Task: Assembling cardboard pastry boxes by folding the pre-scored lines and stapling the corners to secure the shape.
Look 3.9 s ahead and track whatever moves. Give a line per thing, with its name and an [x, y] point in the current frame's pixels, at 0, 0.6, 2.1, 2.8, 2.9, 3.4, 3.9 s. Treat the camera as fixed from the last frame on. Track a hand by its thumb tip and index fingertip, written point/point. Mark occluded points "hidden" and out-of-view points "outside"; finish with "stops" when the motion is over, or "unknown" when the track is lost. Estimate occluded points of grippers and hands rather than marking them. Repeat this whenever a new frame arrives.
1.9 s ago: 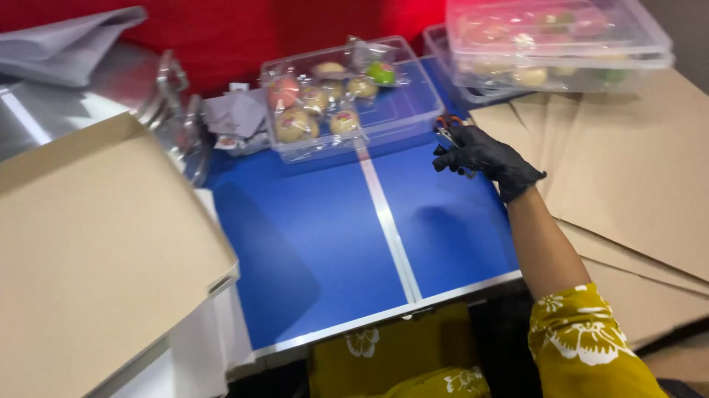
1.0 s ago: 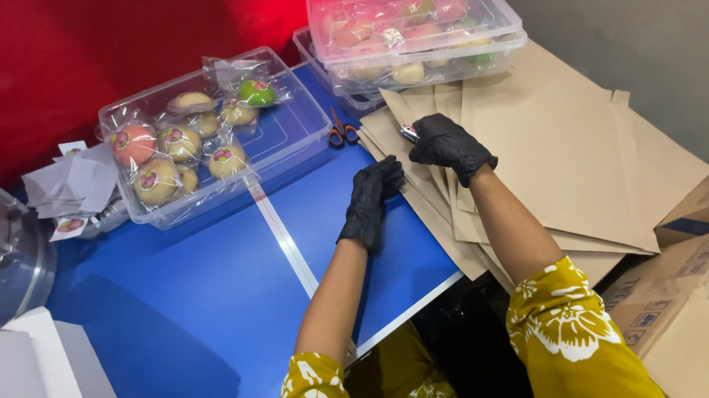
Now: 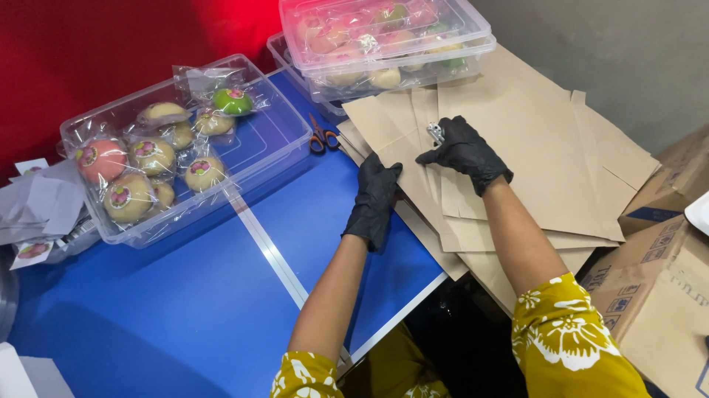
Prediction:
small metal and red stapler: [436, 135] [441, 125] [457, 140] [432, 160] [420, 162] [418, 160] [364, 187]
pre-scored brown cardboard box blank: [432, 199] [453, 208] [467, 229] [342, 317] [328, 335] [333, 336] [372, 315]
left hand: [407, 158]/[397, 155] [419, 154]/[405, 145] [434, 196]/[419, 176] [231, 386]/[169, 341] outside/[135, 366] [190, 352]/[197, 379] [338, 327]/[281, 297]
right hand: [419, 162]/[437, 144] [434, 141]/[444, 124] [449, 156]/[462, 143] [416, 167]/[437, 158] [410, 168]/[429, 163] [404, 164]/[424, 158] [359, 184]/[367, 172]

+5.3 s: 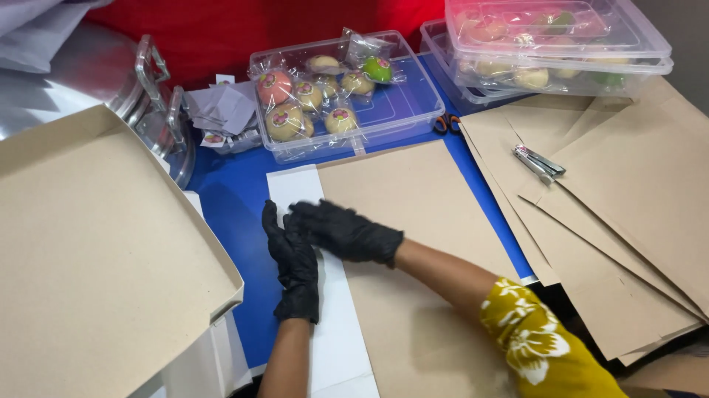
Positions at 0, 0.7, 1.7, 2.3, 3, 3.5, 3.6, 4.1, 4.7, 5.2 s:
small metal and red stapler: [538, 165] [538, 165] [538, 165] [538, 165] [538, 165] [538, 165] [538, 165] [538, 165] [526, 160] [516, 156]
pre-scored brown cardboard box blank: [404, 282] [410, 278] [419, 274] [412, 274] [408, 280] [407, 277] [406, 278] [408, 275] stops
left hand: [288, 221]/[271, 205] [315, 198]/[293, 172] [299, 182]/[301, 173] [296, 183]/[305, 177] [295, 188]/[276, 166] [289, 173]/[287, 175] [289, 172]/[288, 174] [286, 175]/[284, 167] [283, 178]/[284, 172] [287, 181]/[287, 174]
right hand: [315, 234]/[301, 214] [352, 201]/[348, 171] [333, 182]/[334, 151] [331, 172]/[336, 156] [336, 177]/[331, 165] [325, 220]/[315, 206] [321, 221]/[310, 204] [308, 207]/[292, 188] [469, 164]/[463, 134] [510, 159]/[520, 137]

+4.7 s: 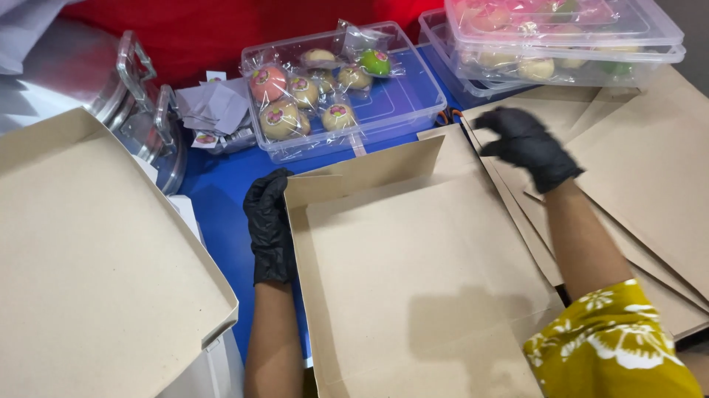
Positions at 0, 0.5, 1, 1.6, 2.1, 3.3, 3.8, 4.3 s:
small metal and red stapler: [534, 157] [526, 153] [556, 162] [556, 162] [527, 152] [317, 174] [320, 182] [344, 156]
left hand: [284, 181]/[284, 174] [288, 184]/[287, 177] [296, 178]/[287, 176] [297, 183]/[276, 182] [303, 176]/[285, 179] [282, 183]/[279, 179] [284, 178]/[281, 175] [290, 185]/[285, 179]
right hand: [475, 162]/[469, 131] [518, 156]/[527, 134] [325, 175]/[318, 167] [472, 141]/[479, 115] [534, 146]/[548, 146] [335, 173]/[335, 161] [334, 183]/[334, 171] [352, 125]/[346, 132]

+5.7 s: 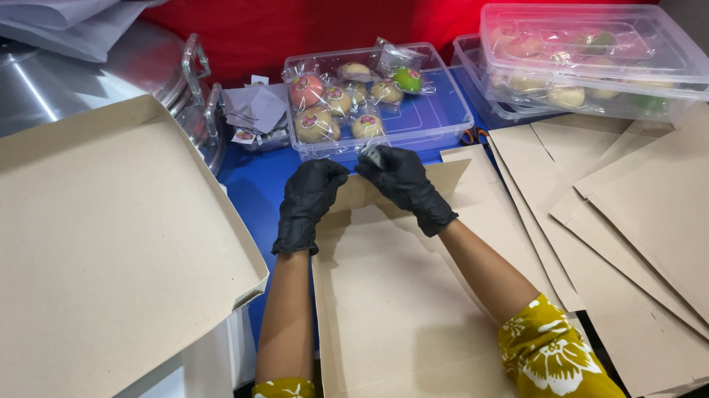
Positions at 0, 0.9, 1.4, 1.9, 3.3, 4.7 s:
small metal and red stapler: [373, 156] [371, 152] [361, 155] [363, 153] [360, 158] [468, 155]
pre-scored brown cardboard box blank: [421, 293] [421, 288] [418, 289] [425, 294] [424, 291] [403, 294]
left hand: [346, 174]/[346, 169] [345, 173]/[347, 171] [346, 173]/[348, 168] [353, 186]/[348, 158] [362, 187]/[349, 154] [369, 186]/[374, 159]
right hand: [360, 161]/[369, 168] [357, 169]/[358, 156] [343, 173]/[352, 170] [343, 171]/[354, 168] [346, 174]/[354, 175] [450, 164]/[461, 156]

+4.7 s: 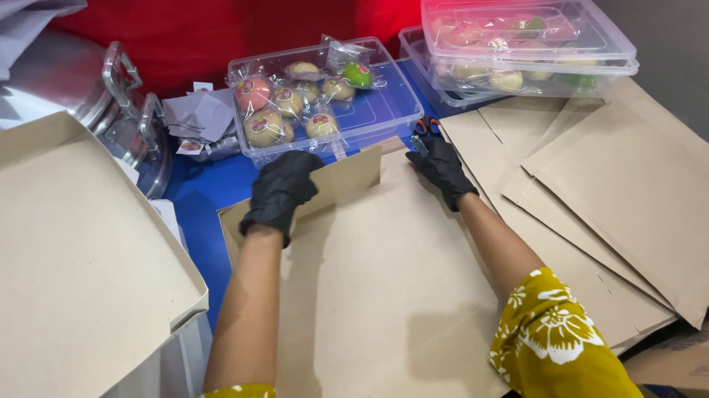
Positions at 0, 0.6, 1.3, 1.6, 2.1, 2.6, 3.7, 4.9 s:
small metal and red stapler: [420, 145] [437, 160] [352, 189] [349, 172] [379, 164] [421, 132] [444, 142] [408, 151]
pre-scored brown cardboard box blank: [371, 287] [363, 296] [365, 312] [363, 307] [371, 301] [377, 292] [370, 287] [376, 287]
left hand: [324, 185]/[327, 157] [348, 178]/[346, 170] [345, 179]/[343, 174] [334, 181]/[332, 173] [341, 173]/[341, 165] [344, 171]/[347, 162] [384, 159]/[379, 162] [385, 161]/[382, 161]
right hand: [403, 155]/[413, 147] [413, 183]/[420, 176] [365, 186]/[355, 177] [350, 180]/[346, 160] [381, 169]/[383, 161] [400, 151]/[405, 143] [435, 149]/[445, 122] [390, 152]/[393, 126]

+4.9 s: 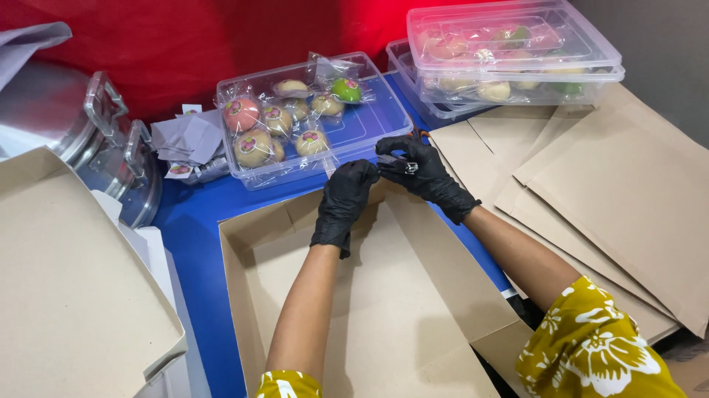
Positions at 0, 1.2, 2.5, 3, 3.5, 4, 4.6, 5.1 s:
small metal and red stapler: [398, 166] [384, 150] [384, 152] [427, 160] [385, 148] stops
left hand: [376, 175]/[373, 176] [365, 174]/[364, 171] [366, 176]/[360, 161] [365, 175]/[360, 162] [366, 177]/[359, 165] [367, 177]/[361, 163] [382, 182]/[375, 134] [381, 182]/[369, 140]
right hand: [379, 168]/[381, 141] [376, 165]/[378, 157] [377, 171]/[375, 157] [427, 166]/[410, 144] [378, 163]/[377, 147] [372, 165]/[374, 158] stops

